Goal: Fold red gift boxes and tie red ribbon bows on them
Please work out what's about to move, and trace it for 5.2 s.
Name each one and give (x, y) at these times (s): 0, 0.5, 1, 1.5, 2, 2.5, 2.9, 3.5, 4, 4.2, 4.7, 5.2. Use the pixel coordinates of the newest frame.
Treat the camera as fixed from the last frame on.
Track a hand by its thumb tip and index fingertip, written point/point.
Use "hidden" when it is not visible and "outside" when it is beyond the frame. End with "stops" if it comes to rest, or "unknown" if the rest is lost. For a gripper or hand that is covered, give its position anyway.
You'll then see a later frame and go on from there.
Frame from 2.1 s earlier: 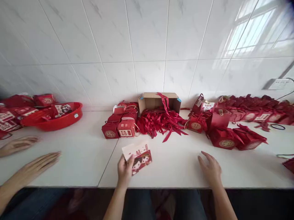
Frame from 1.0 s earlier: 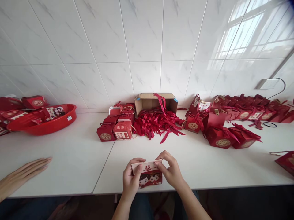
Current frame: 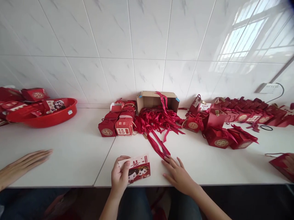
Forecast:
red and cream gift box with cartoon couple: (137, 170) (138, 169) (137, 169) (138, 170) (138, 169) (141, 160) (142, 159) stops
pile of red ribbons: (158, 123) (158, 123) (159, 122) (160, 124) (163, 125) (163, 126) (162, 126) (161, 129) (161, 130) (164, 131) (169, 133) (170, 133)
left hand: (128, 161)/(129, 161) (128, 160)/(128, 160) (128, 161)/(128, 161) (128, 161)/(128, 161) (128, 160)/(128, 161) (133, 152)/(132, 151) (133, 151)/(133, 150) stops
right hand: (164, 173)/(161, 161) (182, 146)/(182, 143) (143, 138)/(144, 130) (156, 144)/(158, 134) (176, 156)/(174, 154) (172, 158)/(173, 157) (176, 137)/(179, 131) (162, 137)/(162, 128) (162, 139)/(162, 135) (169, 149)/(168, 143) (201, 137)/(199, 135) (180, 138)/(177, 136)

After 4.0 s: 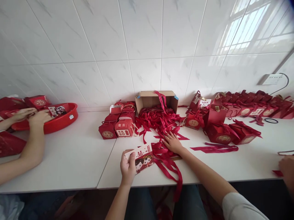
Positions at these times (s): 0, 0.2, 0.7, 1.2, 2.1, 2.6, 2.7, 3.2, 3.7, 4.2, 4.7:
red and cream gift box with cartoon couple: (142, 158) (143, 159) (143, 158) (143, 157) (142, 157) (143, 158) (142, 154) (141, 149) stops
pile of red ribbons: (160, 130) (162, 131) (168, 133) stops
short red strap handle with gold studs: hidden hidden hidden hidden hidden hidden (181, 130) (183, 134) (166, 161) (161, 169) (159, 165)
left hand: (133, 152)/(133, 152) (134, 152)/(133, 151) (133, 152)/(133, 151) (134, 152)/(133, 151) (133, 152)/(133, 151) (133, 151)/(133, 150) (133, 149)/(133, 148) (137, 146)/(125, 140) (160, 165)/(164, 159) (157, 171)/(161, 165) (155, 171)/(157, 172)
right hand: (162, 139)/(162, 134) (170, 148)/(169, 142) (201, 135)/(200, 132) (180, 136)/(178, 135) (177, 134)/(178, 131) (176, 132)/(178, 134) (177, 131)/(179, 133) (185, 138)/(183, 141) (168, 160)/(165, 159) (165, 165)/(162, 170) (160, 169)/(160, 172)

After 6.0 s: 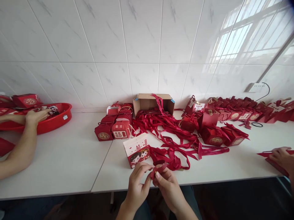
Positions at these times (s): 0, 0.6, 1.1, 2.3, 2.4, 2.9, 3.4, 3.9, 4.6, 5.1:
red and cream gift box with cartoon couple: (137, 151) (137, 151) (138, 151) (149, 169) (149, 169) (155, 178) (156, 177) (160, 169) (158, 168) (158, 169)
short red strap handle with gold studs: (158, 169) (157, 169) (177, 158) (157, 158) (156, 157) (156, 168) (156, 168) (163, 178) (162, 192) (161, 187)
left hand: (151, 173)/(154, 172) (150, 174)/(152, 173) (135, 146)/(130, 136) (143, 163)/(147, 163) (143, 168)/(148, 165) (152, 166)/(156, 161) (153, 166)/(156, 164) (157, 183)/(160, 172) (151, 182)/(153, 186) (151, 183)/(158, 172)
right hand: (156, 173)/(154, 171) (156, 171)/(154, 169) (175, 159)/(176, 155) (151, 160)/(155, 155) (152, 162)/(160, 148) (155, 173)/(159, 167) (157, 174)/(160, 169) (163, 173)/(167, 171) (164, 182)/(165, 187) (164, 181)/(164, 187)

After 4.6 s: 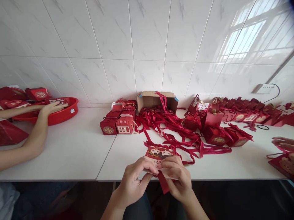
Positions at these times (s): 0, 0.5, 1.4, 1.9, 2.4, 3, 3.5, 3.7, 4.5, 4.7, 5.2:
red and cream gift box with cartoon couple: (160, 160) (160, 161) (164, 166) (162, 168) (163, 171) (166, 171) (164, 171) (162, 171) (160, 169) (163, 166) (206, 153)
pile of red ribbons: (168, 130) (168, 130) (168, 130) (168, 130) (168, 130) (168, 130) (165, 129) (164, 129) (161, 126) stops
short red strap handle with gold studs: (163, 182) (164, 177) (165, 175) (173, 163) (174, 164) (174, 161) (171, 161) (169, 161) (166, 157) (167, 154) (215, 137)
red hexagonal gift box with gold emblem and bow: (216, 136) (216, 136) (216, 136) (216, 136) (216, 136) (216, 136) (216, 136) (209, 134) (224, 134) (230, 134) (230, 134)
red hexagonal gift box with gold emblem and bow: (237, 136) (237, 136) (237, 136) (237, 136) (237, 136) (237, 136) (237, 136) (237, 136) (244, 133) (251, 134) (251, 134)
left hand: (153, 172)/(155, 176) (153, 173)/(160, 164) (156, 171)/(163, 171) (154, 166)/(152, 148) (154, 165)/(154, 157) (158, 165)/(157, 158) (156, 164)/(154, 157) (154, 164)/(152, 157) (152, 164)/(150, 157) (155, 161)/(153, 157) (164, 169)/(165, 159)
right hand: (165, 174)/(167, 177) (165, 173)/(165, 177) (164, 171)/(166, 171) (169, 164)/(169, 161) (169, 166)/(169, 162) (179, 165)/(175, 155) (188, 137)/(196, 137) (176, 134)/(180, 133) (212, 134)/(214, 131) (208, 139)/(203, 135) (208, 159)/(206, 155)

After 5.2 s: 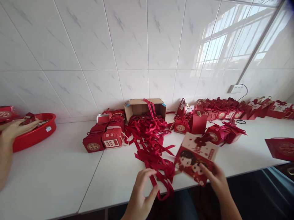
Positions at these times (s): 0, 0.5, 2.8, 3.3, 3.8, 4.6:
red and cream gift box with cartoon couple: (196, 158) (199, 138) (195, 135) stops
short red strap handle with gold studs: (201, 141) (202, 128) (196, 126) stops
long red ribbon: hidden hidden hidden hidden (126, 158) (159, 182)
left hand: (157, 185)/(157, 172) (165, 190)/(169, 177) (149, 168)/(142, 158) (149, 169)/(142, 159) (141, 165)/(130, 156) (156, 187)/(159, 188)
right hand: (199, 164)/(198, 159) (197, 141)/(203, 140) unknown

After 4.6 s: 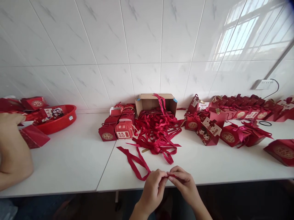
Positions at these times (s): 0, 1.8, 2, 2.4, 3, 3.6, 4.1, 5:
red gift box with white double-happiness label: (124, 130) (129, 131) (130, 134) (150, 160) (152, 160) (150, 162) (150, 163) (148, 164)
long red ribbon: (168, 175) (237, 210) (229, 205) (177, 180) (169, 177) (167, 178) (165, 178) (172, 172)
left hand: (164, 179)/(168, 180) (122, 125)/(123, 124) (123, 125)/(124, 125) (148, 157)/(147, 154) (154, 163)/(154, 158) (152, 162)/(156, 155) (153, 162)/(156, 156) (138, 158)/(137, 150)
right hand: (169, 178)/(166, 174) (244, 210)/(235, 212) (233, 198)/(229, 203) (169, 166)/(172, 174) (160, 159)/(166, 169) (157, 159)/(161, 169) (157, 160)/(160, 170) (196, 178)/(192, 184)

